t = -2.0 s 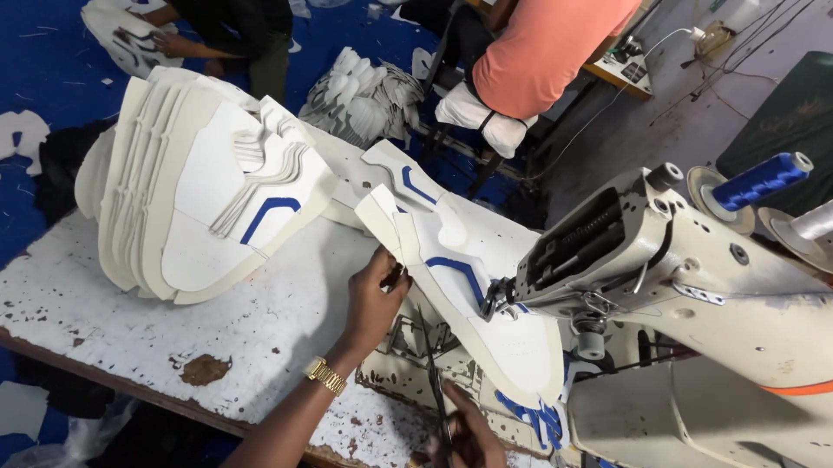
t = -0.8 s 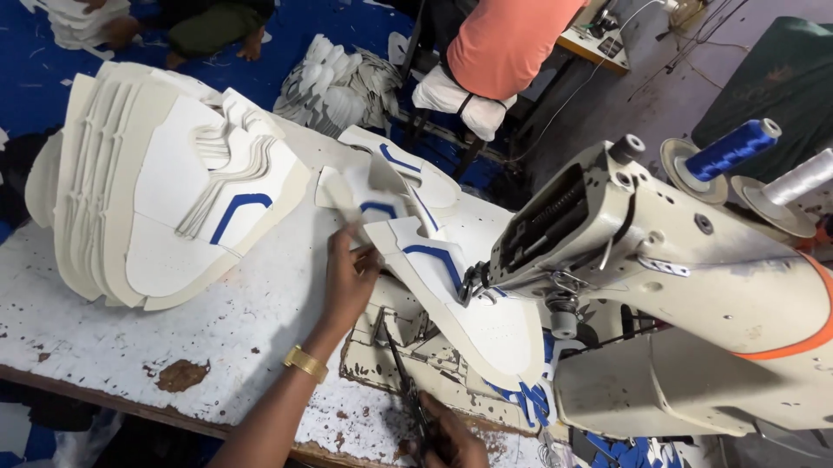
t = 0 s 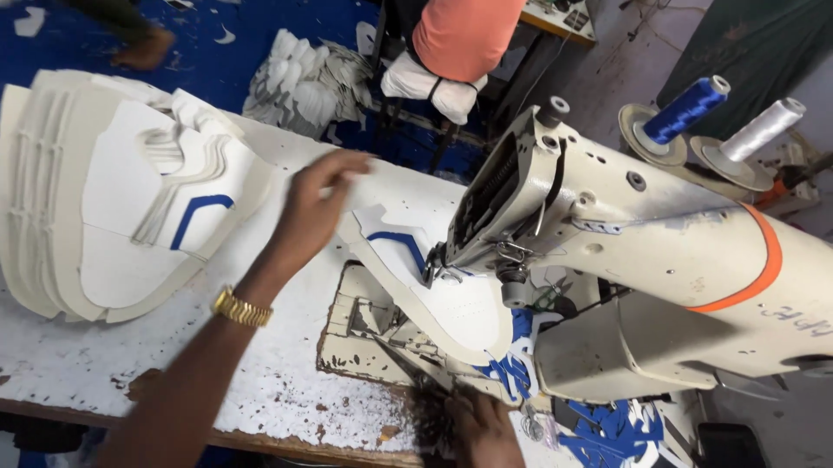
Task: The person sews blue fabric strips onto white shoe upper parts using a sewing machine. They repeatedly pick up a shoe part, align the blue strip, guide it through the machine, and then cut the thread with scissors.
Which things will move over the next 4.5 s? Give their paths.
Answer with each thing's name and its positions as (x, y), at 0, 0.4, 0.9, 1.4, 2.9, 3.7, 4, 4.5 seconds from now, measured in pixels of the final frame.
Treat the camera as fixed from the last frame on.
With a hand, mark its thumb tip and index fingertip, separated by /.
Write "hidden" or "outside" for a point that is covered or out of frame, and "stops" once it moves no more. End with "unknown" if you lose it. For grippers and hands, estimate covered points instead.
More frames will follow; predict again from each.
black-handled metal scissors: (436, 383) (413, 358) hidden hidden hidden hidden hidden hidden
white shoe upper with blue trim: (429, 279) (409, 290) (400, 310) (420, 301) (408, 289) (402, 290) (404, 291) (411, 276)
left hand: (356, 175)/(368, 162) (414, 273)/(418, 255) (401, 294)/(407, 270) (410, 311)/(399, 270) (405, 276)/(411, 246) (398, 297)/(391, 263) (402, 283)/(399, 257) (419, 255)/(434, 234)
right hand: (455, 429)/(448, 390) (442, 360)/(445, 305) (442, 326)/(447, 274) (451, 305)/(437, 261) (453, 318)/(437, 274) (444, 331)/(431, 282) (443, 322)/(434, 276) (438, 325)/(438, 277)

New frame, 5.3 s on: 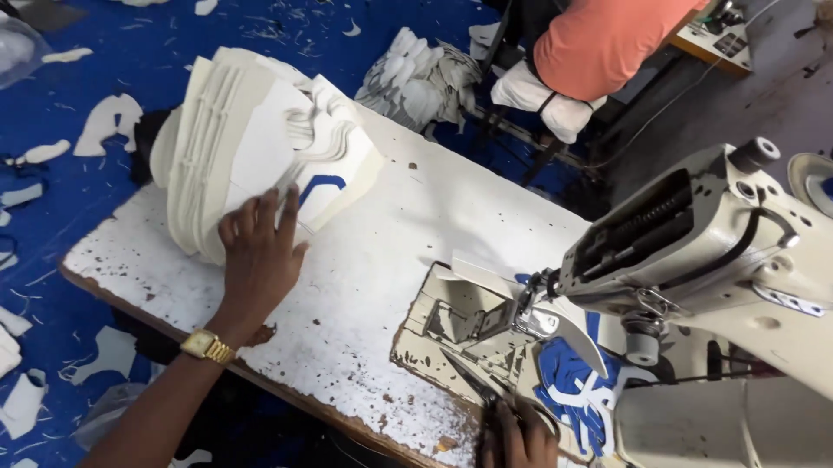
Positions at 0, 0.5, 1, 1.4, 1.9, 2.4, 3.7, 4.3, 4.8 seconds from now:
black-handled metal scissors: (492, 390) (513, 390) (525, 381) stops
white shoe upper with blue trim: (286, 169) (288, 166) (310, 155) (318, 252) (326, 353) (346, 390) (345, 402) (353, 415) (352, 415)
blue fabric strip: hidden hidden hidden hidden hidden (458, 413) (336, 375) (351, 378) (358, 380)
left hand: (308, 248)/(299, 189) (274, 194)/(217, 167) (274, 180)/(231, 146) unknown
right hand: (494, 427)/(507, 401) (532, 418)/(537, 402) (536, 419)/(550, 394) (582, 410)/(595, 388) (578, 393)/(578, 364) (476, 409)/(474, 397) (351, 380)/(335, 364) (351, 386)/(361, 350) (358, 385)/(363, 361)

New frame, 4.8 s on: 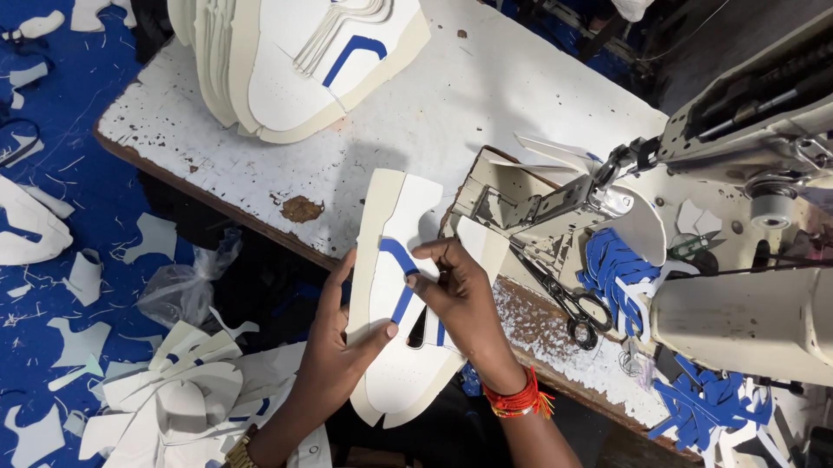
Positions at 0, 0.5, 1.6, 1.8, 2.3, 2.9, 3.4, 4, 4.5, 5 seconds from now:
white shoe upper with blue trim: (416, 306) (420, 308) (435, 309) (437, 310) (469, 329) (541, 313) (514, 265) (518, 221) (517, 207) (521, 221)
blue fabric strip: (409, 276) (414, 277) (436, 279) (441, 280) (502, 316) (570, 312) (560, 261) (571, 216) (568, 208) (571, 204)
left hand: (396, 325)/(354, 252) (400, 330)/(397, 290) (420, 328)/(427, 309) (424, 330)/(430, 310) (453, 344)/(480, 332) (532, 331)/(558, 326) (527, 261)/(549, 262) (537, 199)/(556, 213) (536, 182)/(553, 199) (530, 205)/(551, 210)
right hand: (409, 280)/(414, 257) (416, 287)/(411, 267) (436, 287)/(426, 256) (442, 289)/(432, 257) (502, 321)/(504, 284) (567, 312)/(574, 283) (573, 268)/(581, 237) (585, 237)/(602, 200) (577, 234)/(598, 195) (581, 227)/(597, 193)

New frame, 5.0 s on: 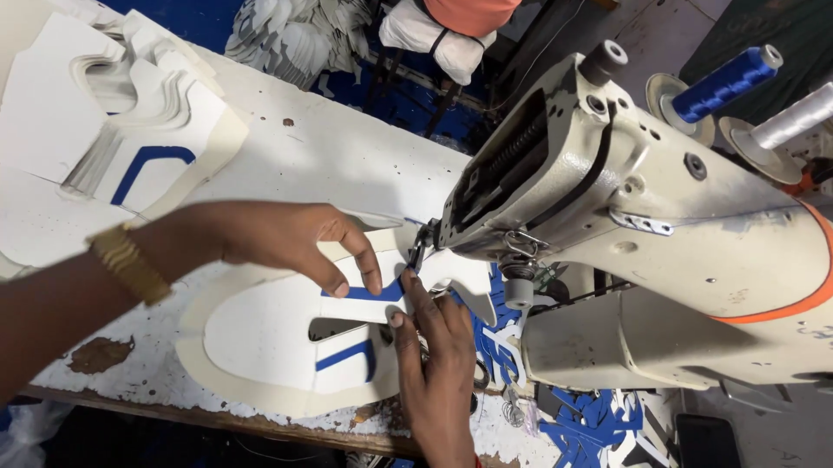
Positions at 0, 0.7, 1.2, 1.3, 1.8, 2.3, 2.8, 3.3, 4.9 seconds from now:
black-handled metal scissors: (479, 371) hidden hidden hidden hidden hidden hidden hidden (379, 351)
white shoe upper with blue trim: (384, 218) (384, 218) (384, 218) (384, 218) (384, 218) (384, 218) (384, 218) (384, 218) (343, 247)
white shoe upper with blue trim: (338, 322) (376, 321) (405, 330) (416, 331) (428, 328) (431, 324) (431, 316) (434, 296) (428, 264)
blue fabric strip: (385, 294) (411, 263) (410, 260) (411, 263) (414, 264) (415, 267) (415, 260) (421, 231) (413, 228)
left hand: (336, 310)/(369, 302) (377, 290)/(400, 277) (395, 316)/(410, 289) (400, 319)/(413, 292) (412, 316)/(420, 290) (416, 325)/(419, 292) (416, 320)/(418, 291) (421, 288)/(404, 272) (353, 245)/(355, 210)
right hand: (401, 313)/(413, 274) (431, 326)/(425, 272) (465, 322)/(427, 280) (481, 319)/(444, 285) (507, 369)/(492, 336) (479, 362)/(510, 318) (462, 354)/(500, 313) (471, 322)/(500, 291) (376, 379)/(401, 326)

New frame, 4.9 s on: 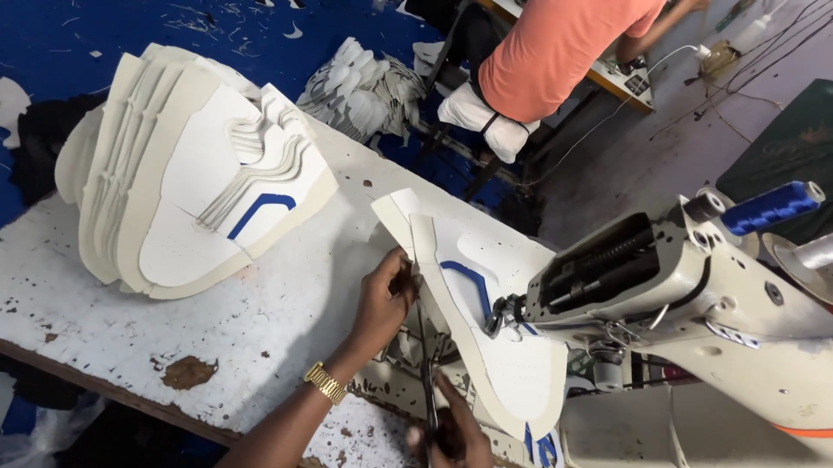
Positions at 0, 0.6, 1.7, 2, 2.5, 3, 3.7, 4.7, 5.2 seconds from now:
black-handled metal scissors: (429, 390) (418, 350) (425, 412) (468, 418) stops
white shoe upper with blue trim: (409, 286) (401, 284) (425, 124) hidden hidden hidden hidden hidden hidden
white shoe upper with blue trim: (482, 312) (482, 312) (482, 312) (485, 320) (430, 339) (454, 347) (456, 343) (450, 325) (452, 319)
blue fabric strip: (476, 281) (476, 281) (476, 281) (450, 301) (402, 337) (445, 369) (455, 367) (464, 340) (466, 334)
left hand: (416, 285)/(424, 253) (410, 288)/(415, 251) (439, 168)/(440, 139) (494, 272)/(507, 273) (471, 312)/(467, 304) (467, 341)/(463, 304) (457, 353)/(455, 310) (468, 302)/(479, 280) (466, 347)/(458, 298)
right hand: (418, 417)/(444, 369) (411, 396)/(429, 339) outside/(443, 450) (487, 444)/(497, 411) (500, 377)/(509, 326) (484, 363)/(508, 312) (495, 387)/(488, 346) (498, 371)/(504, 319) (501, 382)/(506, 325)

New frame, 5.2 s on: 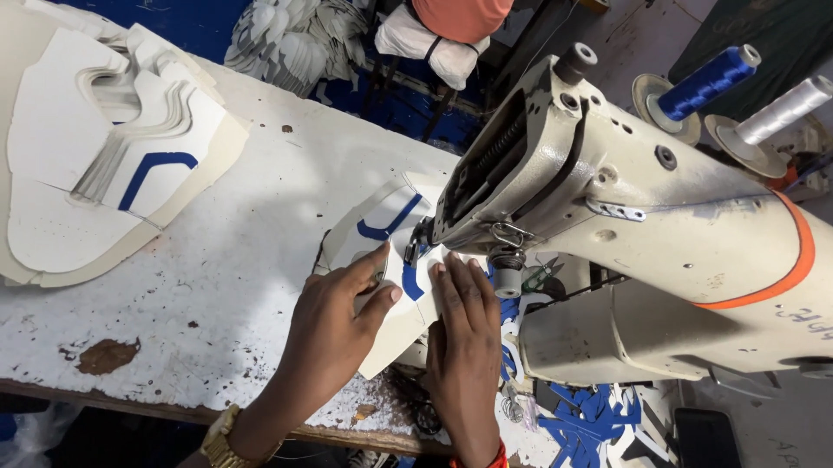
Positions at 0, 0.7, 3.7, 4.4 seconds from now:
white shoe upper with blue trim: (397, 266) (401, 265) (418, 259) (418, 259)
white shoe upper with blue trim: (104, 162) (104, 162) (240, 329) (237, 399)
blue fabric strip: (409, 279) (469, 261) hidden hidden
left hand: (400, 293)/(387, 243) (406, 246)/(423, 222) (217, 387)/(213, 358) (225, 423)/(229, 398)
right hand: (444, 322)/(438, 263) (434, 319)/(433, 265) (530, 346)/(532, 335) (261, 383)/(249, 378)

